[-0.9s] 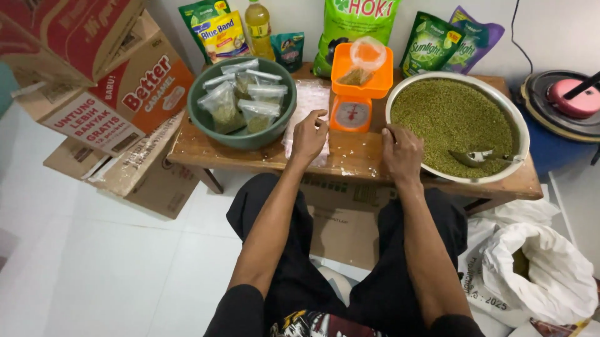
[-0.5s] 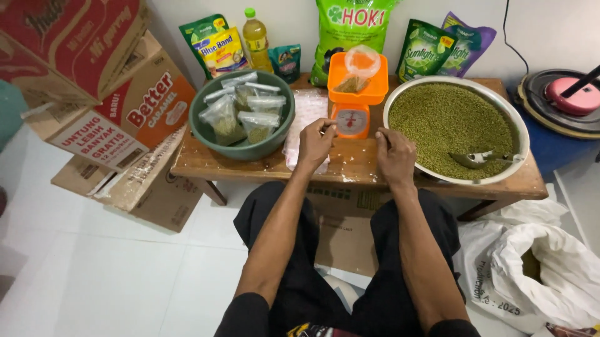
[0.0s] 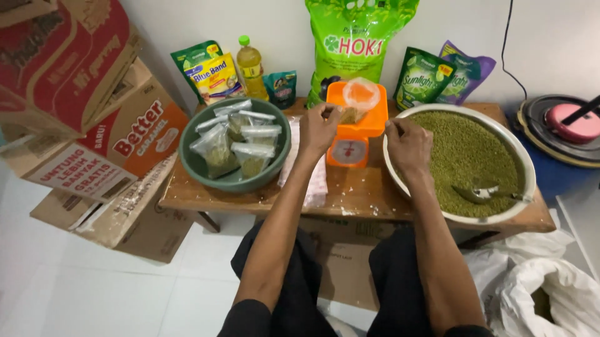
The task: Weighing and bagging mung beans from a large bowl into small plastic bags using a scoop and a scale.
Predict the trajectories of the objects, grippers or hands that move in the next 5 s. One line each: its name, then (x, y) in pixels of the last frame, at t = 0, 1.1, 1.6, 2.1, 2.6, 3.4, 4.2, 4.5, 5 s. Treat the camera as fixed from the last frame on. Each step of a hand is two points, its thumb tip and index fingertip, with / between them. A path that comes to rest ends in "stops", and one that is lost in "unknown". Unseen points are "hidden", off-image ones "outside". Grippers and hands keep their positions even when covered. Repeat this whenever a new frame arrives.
clear plastic bag of mung beans: (357, 101) (368, 87) (418, 96) (454, 146) (456, 168) (455, 165) stops
metal scoop: (481, 193) (481, 193) (481, 193) (477, 194) (473, 194) (493, 184) (503, 171) (507, 167) (527, 161)
left hand: (340, 108)/(340, 110) (353, 80)/(357, 70) (410, 85)/(412, 78) (462, 129)/(457, 133) (465, 152)/(458, 157) (464, 154)/(454, 146) (465, 154)/(457, 147) (466, 150)/(458, 148) (464, 148)/(457, 143)
right hand: (389, 121)/(388, 123) (383, 87)/(380, 90) (443, 90)/(437, 99) (481, 139)/(477, 145) (497, 194)/(499, 200) (519, 197)/(518, 201) (522, 196)/(524, 198) (527, 191)/(530, 191) (552, 188)/(554, 186)

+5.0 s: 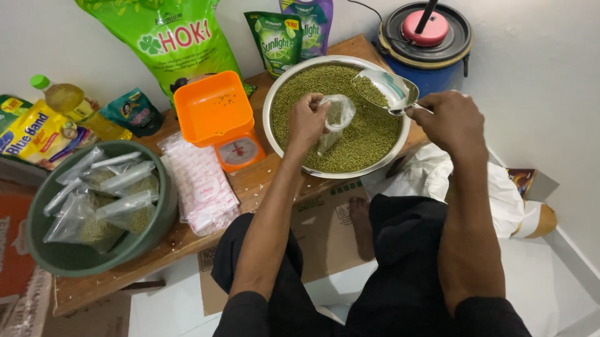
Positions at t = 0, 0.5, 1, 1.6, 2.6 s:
metal scoop: (387, 92) (372, 121) (372, 122) (390, 127) (368, 134)
left hand: (329, 104)/(323, 100) (340, 107)/(335, 103) (347, 112)/(344, 107) (323, 110)/(314, 94) (332, 123)/(326, 110)
right hand: (411, 112)/(414, 108) (401, 131)/(405, 124) (405, 129)/(398, 123) (421, 131)/(415, 131) (373, 121)/(386, 123)

